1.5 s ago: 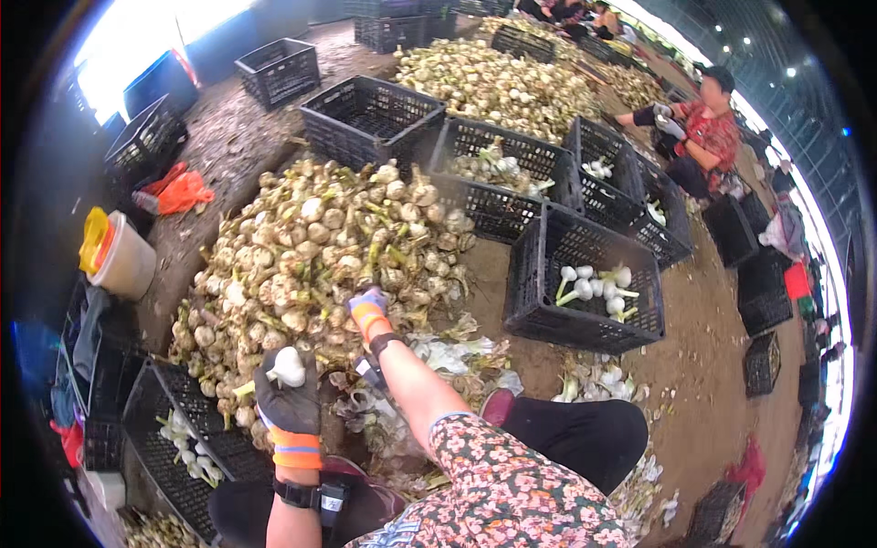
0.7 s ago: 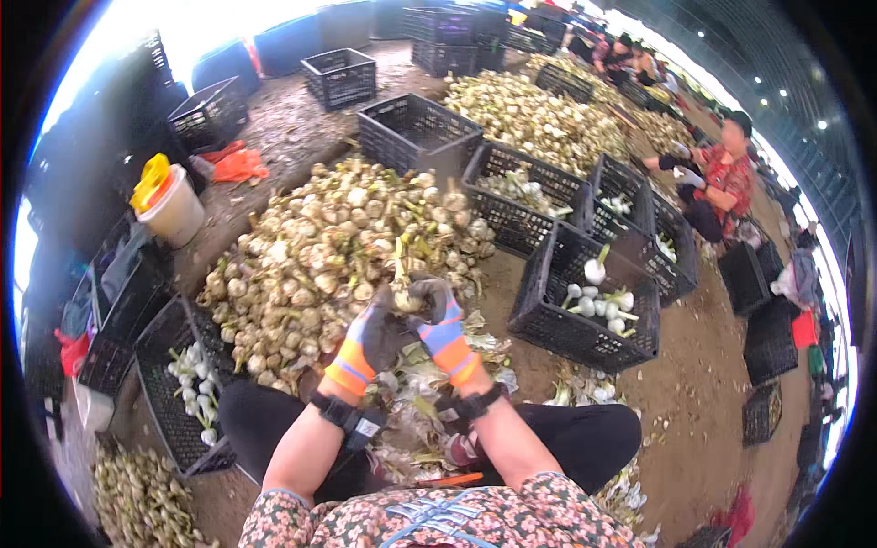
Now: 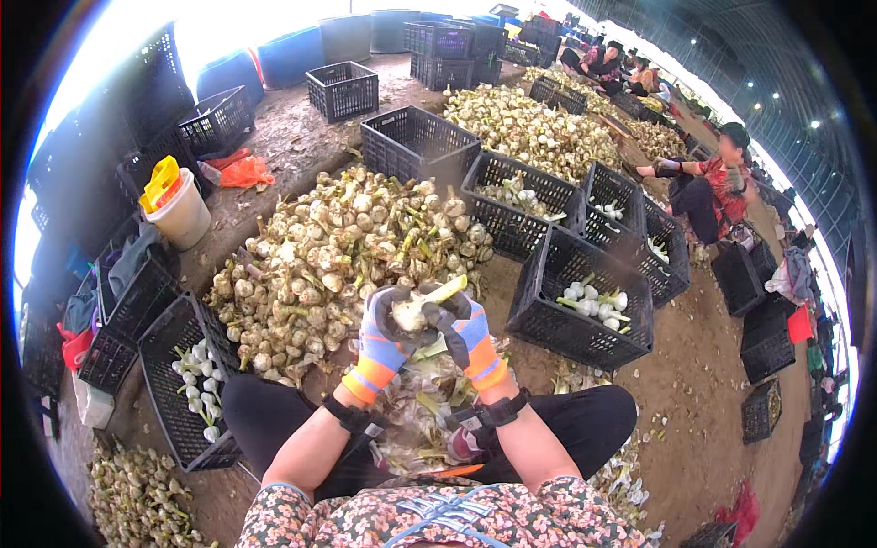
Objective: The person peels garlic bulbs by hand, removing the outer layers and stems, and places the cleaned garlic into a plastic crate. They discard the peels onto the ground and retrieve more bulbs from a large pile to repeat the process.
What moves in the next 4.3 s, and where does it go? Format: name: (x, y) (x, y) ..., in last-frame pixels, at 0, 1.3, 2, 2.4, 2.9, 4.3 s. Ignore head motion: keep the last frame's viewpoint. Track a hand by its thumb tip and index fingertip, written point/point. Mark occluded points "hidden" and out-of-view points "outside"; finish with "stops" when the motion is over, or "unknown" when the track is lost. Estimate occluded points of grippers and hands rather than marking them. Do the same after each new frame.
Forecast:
garlic bulb: (410, 314) (395, 336) (382, 324) (353, 324) (530, 282) hidden
left hand: (434, 337)/(400, 293) (413, 357)/(399, 302) (355, 309)/(373, 308) (337, 301)/(355, 303) (334, 311)/(334, 301) (401, 319)/(387, 290)
right hand: (427, 311)/(426, 293) (418, 337)/(413, 322) (417, 324)/(417, 318) (424, 343)/(418, 338) (487, 294)/(478, 289) (422, 281)/(413, 282)

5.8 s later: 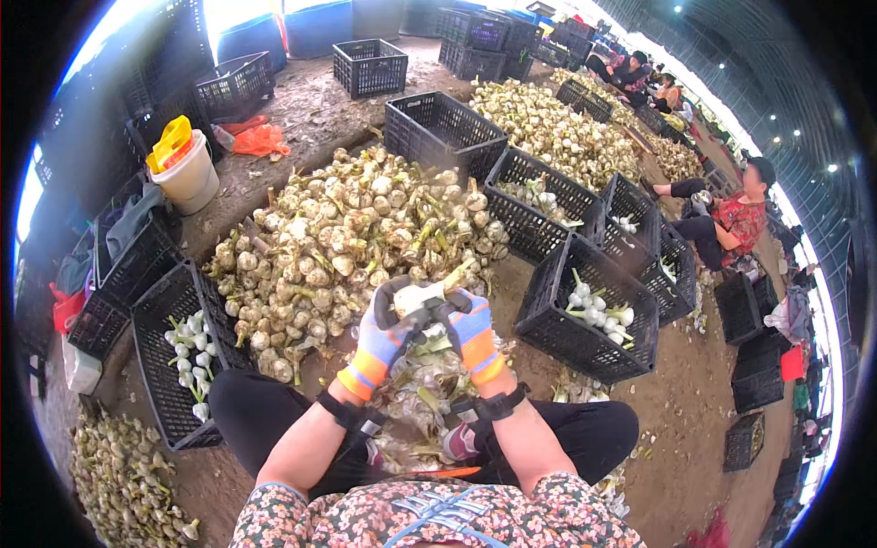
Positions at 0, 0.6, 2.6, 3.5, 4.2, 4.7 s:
garlic bulb: (411, 300) (410, 317) (212, 307) hidden hidden hidden
left hand: (420, 312)/(409, 282) (415, 345)/(415, 293) (206, 316)/(228, 298) (382, 316)/(359, 281) (371, 301)/(366, 276) (368, 301)/(365, 276)
right hand: (433, 311)/(431, 298) (461, 313)/(465, 301) (392, 315)/(396, 309) (382, 283)/(378, 282) (406, 303)/(400, 286) (398, 302)/(394, 298)

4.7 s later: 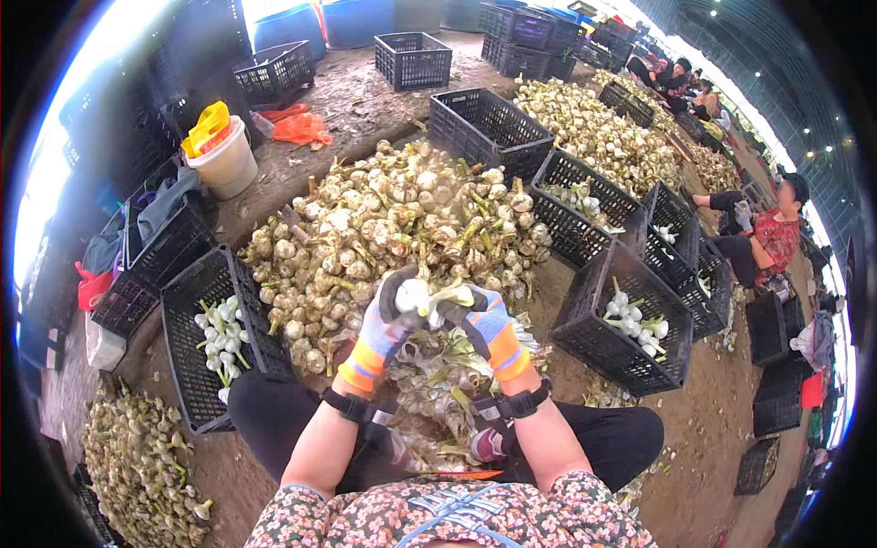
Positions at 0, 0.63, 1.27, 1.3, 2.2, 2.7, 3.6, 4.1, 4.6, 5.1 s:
garlic bulb: (414, 296) (422, 315) (417, 288) (415, 294) (411, 302) (395, 298) hidden hidden hidden hidden
garlic bulb: hidden hidden hidden hidden hidden hidden (431, 308) (366, 286) (427, 303) (443, 310)
left hand: (416, 300)/(413, 273) (443, 336)/(430, 283) (416, 295)/(411, 274) (411, 295)/(409, 276) (392, 297)/(403, 284) (375, 297)/(386, 281) (251, 307)/(274, 291) (349, 300)/(357, 296) (429, 321)/(412, 286) (454, 334)/(437, 286)
right hand: (446, 303)/(442, 298) (451, 323)/(443, 302) (444, 313)/(443, 298) (441, 315)/(441, 300) (430, 306)/(427, 294) (415, 302)/(409, 295) (422, 315)/(427, 305) (374, 303)/(379, 268) (426, 295)/(433, 275) (473, 315)/(465, 301)

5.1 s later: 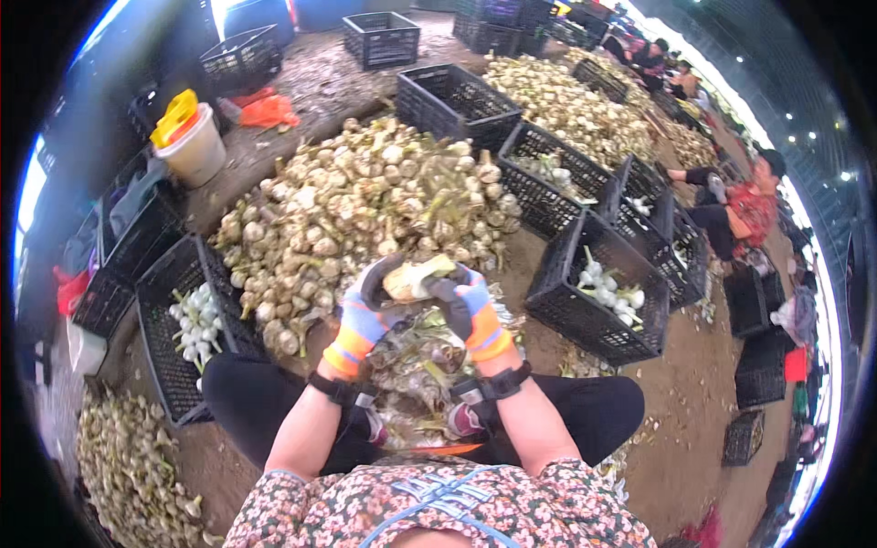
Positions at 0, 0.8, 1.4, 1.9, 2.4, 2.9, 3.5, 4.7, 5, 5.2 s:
garlic bulb: (404, 282) (399, 288) (398, 301) (394, 294) (419, 308) hidden hidden hidden hidden hidden
garlic bulb: hidden hidden hidden hidden hidden (424, 231) (416, 266) (418, 284) (409, 296) (410, 306)
left hand: (417, 306)/(398, 258) (408, 308)/(396, 273) (413, 324)/(406, 268) (377, 284)/(388, 271) (397, 286)/(393, 264) (373, 275)/(361, 267) (402, 267)/(400, 255) (431, 308)/(427, 275) (425, 322)/(421, 277) (419, 321)/(412, 275)
right hand: (434, 285)/(426, 272) (440, 292)/(433, 280) (432, 308)/(424, 290) (414, 304)/(418, 292) (411, 317)/(414, 291) (426, 216)/(429, 214) (438, 259)/(430, 254) (469, 304)/(461, 280) (461, 293)/(453, 283) (471, 303)/(473, 292)

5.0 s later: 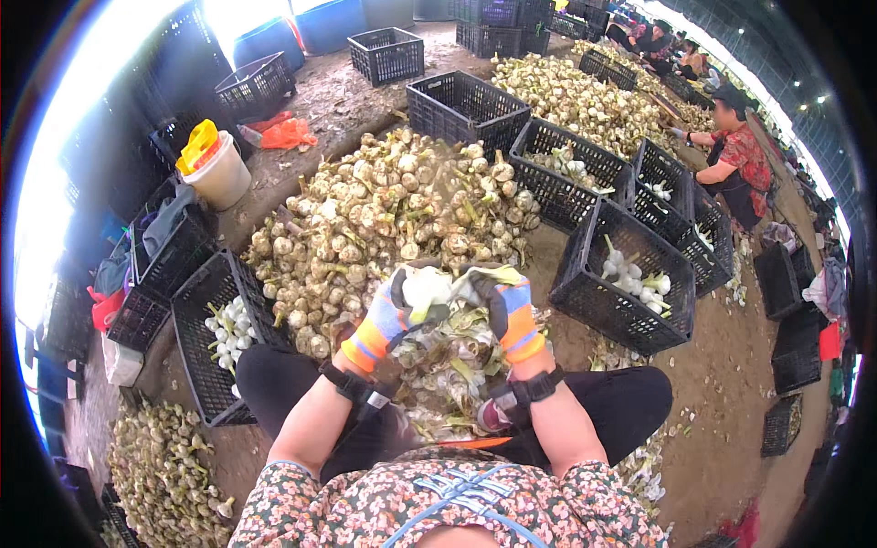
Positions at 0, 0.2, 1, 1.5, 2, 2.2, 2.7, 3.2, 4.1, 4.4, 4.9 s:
garlic bulb: (426, 288) (426, 297) (412, 298) (419, 295) (425, 298) (423, 288) (418, 287) (614, 264) hidden hidden hidden
left hand: (442, 312)/(435, 268) (435, 311)/(428, 268) (418, 295)/(410, 275) (399, 289)/(414, 271) (399, 290)/(413, 269) (398, 284)/(411, 261) (395, 279)/(406, 271) (391, 280)/(383, 270) (441, 294)/(418, 257) (432, 297)/(410, 262) (429, 288)/(420, 262)
right hand: (477, 283)/(468, 274) (491, 295)/(494, 285) (429, 327)/(434, 310) (452, 299)/(444, 294) (464, 284)/(466, 282) (462, 310)/(462, 291) (472, 299)/(469, 290) (531, 260)/(521, 256) (442, 257)/(439, 260) (439, 272)/(439, 266) (454, 294)/(449, 277)

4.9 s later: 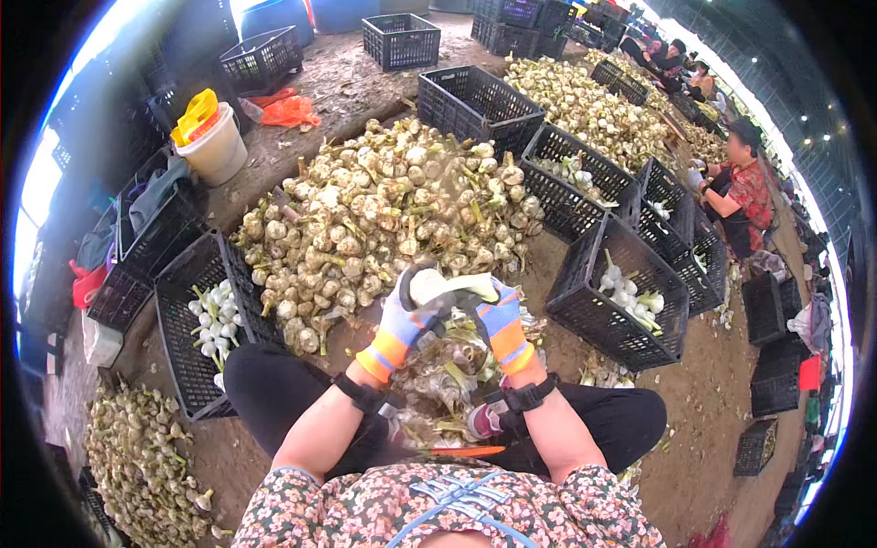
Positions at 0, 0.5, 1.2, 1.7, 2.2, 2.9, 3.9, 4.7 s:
garlic bulb: (428, 288) (430, 304) (422, 296) (390, 291) (613, 268) hidden hidden hidden
garlic bulb: hidden hidden hidden hidden hidden (405, 265) (425, 285) (434, 311)
left hand: (440, 294)/(430, 265) (448, 331)/(432, 261) (428, 299)/(417, 274) (360, 265)/(387, 243) (347, 266)/(360, 260) (420, 282)/(396, 251) (438, 297)/(427, 266) (455, 335)/(442, 270)
right hand: (462, 301)/(458, 283) (511, 293)/(519, 281) (445, 312)/(447, 298) (466, 323)/(471, 316) (501, 252)/(488, 247) (424, 255)/(413, 254) (457, 296)/(453, 281) (464, 311)/(459, 295)

